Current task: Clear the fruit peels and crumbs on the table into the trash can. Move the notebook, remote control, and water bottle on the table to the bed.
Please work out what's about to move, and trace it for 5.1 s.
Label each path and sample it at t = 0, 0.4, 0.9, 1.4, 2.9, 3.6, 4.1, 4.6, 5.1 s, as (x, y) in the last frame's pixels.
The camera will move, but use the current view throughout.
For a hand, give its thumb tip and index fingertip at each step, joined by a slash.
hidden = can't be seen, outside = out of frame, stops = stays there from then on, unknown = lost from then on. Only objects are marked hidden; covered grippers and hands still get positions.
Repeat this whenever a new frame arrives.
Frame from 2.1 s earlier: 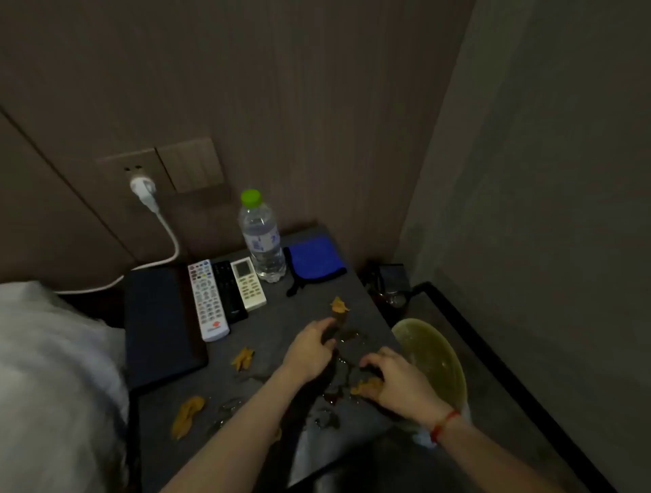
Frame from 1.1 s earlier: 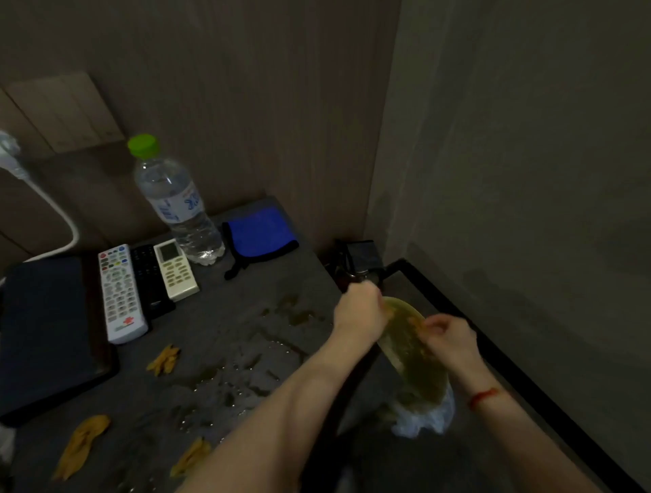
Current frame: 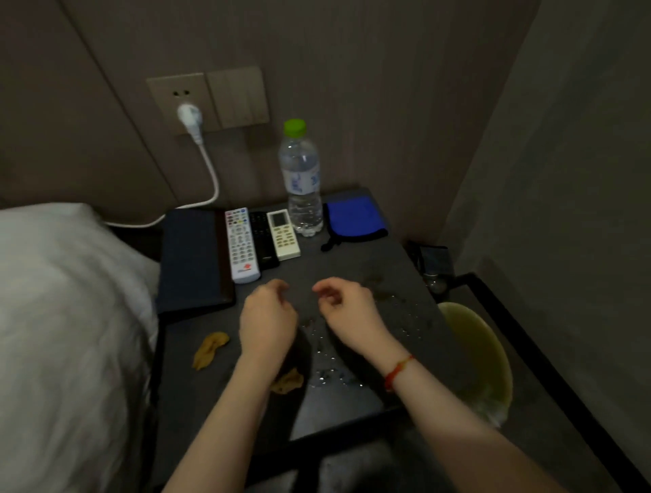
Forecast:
ragged orange fruit peel: (264, 305) (262, 306) (281, 308) (269, 314) hidden hidden hidden hidden hidden
flat orange fruit peel: (288, 382) (288, 382) (290, 379) (245, 352) hidden hidden hidden hidden hidden
left hand: (278, 297)/(283, 279) (231, 328)/(236, 307) (286, 377)/(281, 349) (240, 347)/(241, 342) (495, 340)/(486, 337) (471, 294)/(472, 286) (221, 279)/(224, 262) (172, 286)/(169, 297) (175, 283)/(171, 287)
right hand: (325, 299)/(312, 289) (271, 307)/(256, 298) (284, 308)/(282, 303) (268, 313)/(264, 307) (498, 358)/(490, 362) (468, 309)/(455, 297) (275, 281)/(271, 274) (226, 291)/(229, 284) (239, 268)/(243, 260)

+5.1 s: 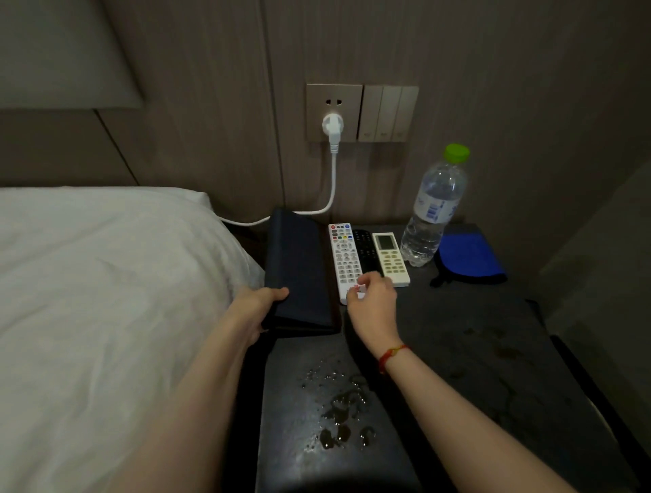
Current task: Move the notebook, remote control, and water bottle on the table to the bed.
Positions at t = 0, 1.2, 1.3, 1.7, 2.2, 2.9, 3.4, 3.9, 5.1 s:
dark notebook with brown edge: (300, 272) (113, 234) (22, 256) outside outside stops
white TV remote with colored buttons: (346, 261) (211, 215) (135, 224) outside outside outside stops
black remote control: (366, 254) (366, 254) (366, 254) (366, 254) (366, 254) (366, 254) (365, 252) (329, 248) outside
small white air conditioner remote: (391, 258) (391, 258) (391, 258) (391, 258) (391, 258) (385, 251) (389, 259) (387, 258) (45, 275)
left hand: (289, 292)/(279, 294) (49, 279)/(55, 300) outside outside outside (312, 261)/(325, 261) (383, 271)/(368, 271) (343, 264)/(328, 259) outside
right hand: (355, 289)/(357, 281) (196, 242)/(240, 247) (101, 257)/(148, 256) outside outside (373, 273)/(374, 254) (404, 283)/(392, 270) (381, 274)/(403, 272) (68, 263)/(101, 283)

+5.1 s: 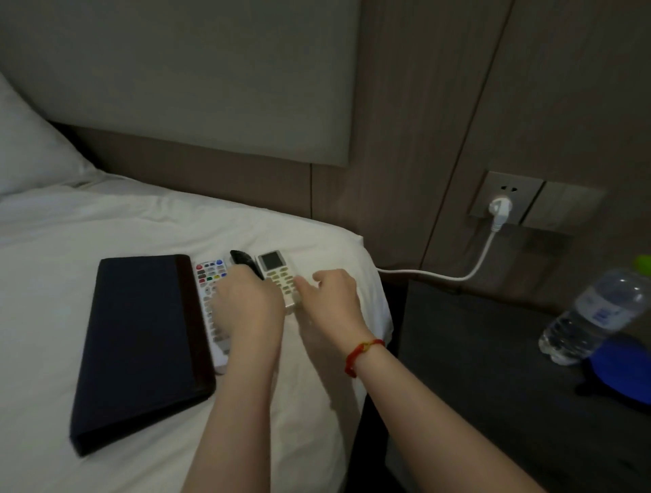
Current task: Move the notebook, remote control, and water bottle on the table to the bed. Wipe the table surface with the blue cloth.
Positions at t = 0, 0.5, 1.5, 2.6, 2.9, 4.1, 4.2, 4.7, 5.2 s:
black remote control: (245, 266) (248, 293) stops
clear water bottle with green cap: (600, 313) (595, 304) (492, 279) (298, 250) (298, 261) stops
blue cloth with black trim: (623, 371) (623, 371) (623, 371) (623, 371) (623, 371) (587, 382) (584, 384) (576, 384) (549, 378)
left hand: (259, 280)/(251, 283) (550, 280)/(522, 259) (529, 259)/(489, 249) (285, 217)/(258, 215) (345, 206)/(339, 183) (582, 383)/(584, 384) (577, 383)/(586, 387) (568, 355)/(564, 359) (514, 342)/(524, 336)
right hand: (296, 275)/(306, 295) (598, 309)/outside (514, 338)/(536, 293) (307, 261)/(333, 233) (401, 246)/(402, 234) (596, 403)/(603, 407) (597, 403)/(599, 409) (646, 332)/(636, 348) (617, 296)/(613, 311)

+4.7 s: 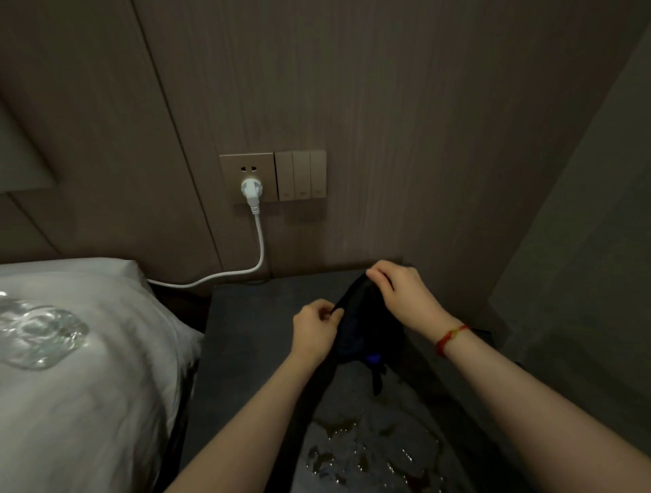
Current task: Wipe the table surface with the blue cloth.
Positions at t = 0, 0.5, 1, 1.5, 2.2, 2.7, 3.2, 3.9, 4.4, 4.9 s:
blue cloth with black trim: (366, 325) (327, 337) (259, 296) (258, 371) (268, 314) (269, 353) (277, 481) (274, 345) (275, 319) (281, 430)
left hand: (339, 308)/(339, 313) (266, 325)/(275, 315) (202, 298)/(212, 287) (235, 354)/(230, 328) (247, 299)/(235, 280) (248, 344)/(234, 318) (245, 475)/(227, 429) (251, 337)/(237, 313) (254, 311)/(241, 290) (252, 421)/(236, 384)
right hand: (367, 269)/(367, 285) (324, 250)/(322, 266) (305, 256)/(299, 260) (256, 351)/(265, 327) (256, 300)/(263, 278) (257, 344)/(264, 316) (261, 476)/(271, 422) (263, 337)/(270, 310) (264, 311)/(270, 288) (267, 422)/(274, 380)

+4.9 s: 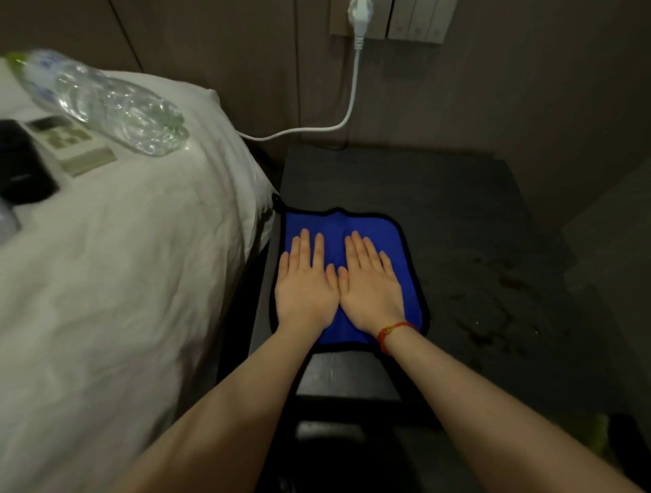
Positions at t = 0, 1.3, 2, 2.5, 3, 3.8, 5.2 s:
blue cloth with black trim: (348, 280) (360, 190) (377, 316) (380, 248) (382, 191) (399, 312) (401, 206)
left hand: (329, 260)/(315, 228) (347, 174)/(336, 152) (362, 294)/(345, 256) (365, 229)/(351, 200) (369, 176)/(357, 153) (389, 293)/(368, 253) (389, 191)/(376, 167)
right hand: (342, 265)/(351, 232) (356, 178)/(364, 158) (369, 301)/(380, 265) (377, 232)/(384, 206) (379, 178)/(387, 159) (396, 295)/(406, 261) (400, 194)/(409, 174)

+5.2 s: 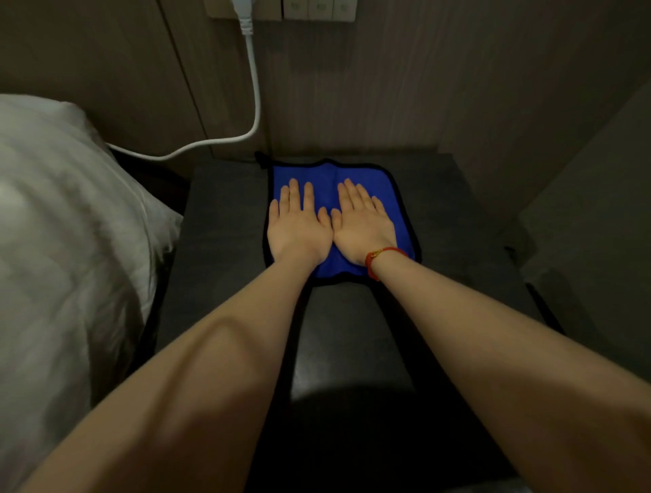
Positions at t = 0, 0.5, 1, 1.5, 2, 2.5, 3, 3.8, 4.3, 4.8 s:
blue cloth with black trim: (339, 222) (368, 364) (365, 287) (366, 202) (389, 285) (419, 364) (400, 224) (416, 293) (441, 369) (417, 228)
left hand: (320, 206)/(304, 178) (345, 336)/(320, 289) (345, 265)/(324, 228) (351, 183)/(333, 159) (372, 265)/(350, 228) (396, 335)/(372, 289) (384, 206)/(367, 178) (403, 271)/(382, 234) (422, 341)/(397, 293) (405, 209)/(388, 181)
right hand: (335, 208)/(343, 182) (359, 342)/(369, 294) (361, 268)/(372, 234) (363, 186)/(371, 163) (383, 268)/(390, 233) (405, 339)/(412, 292) (398, 210)/(404, 184) (413, 275)/(419, 240) (431, 345)/(439, 297) (416, 212)/(424, 187)

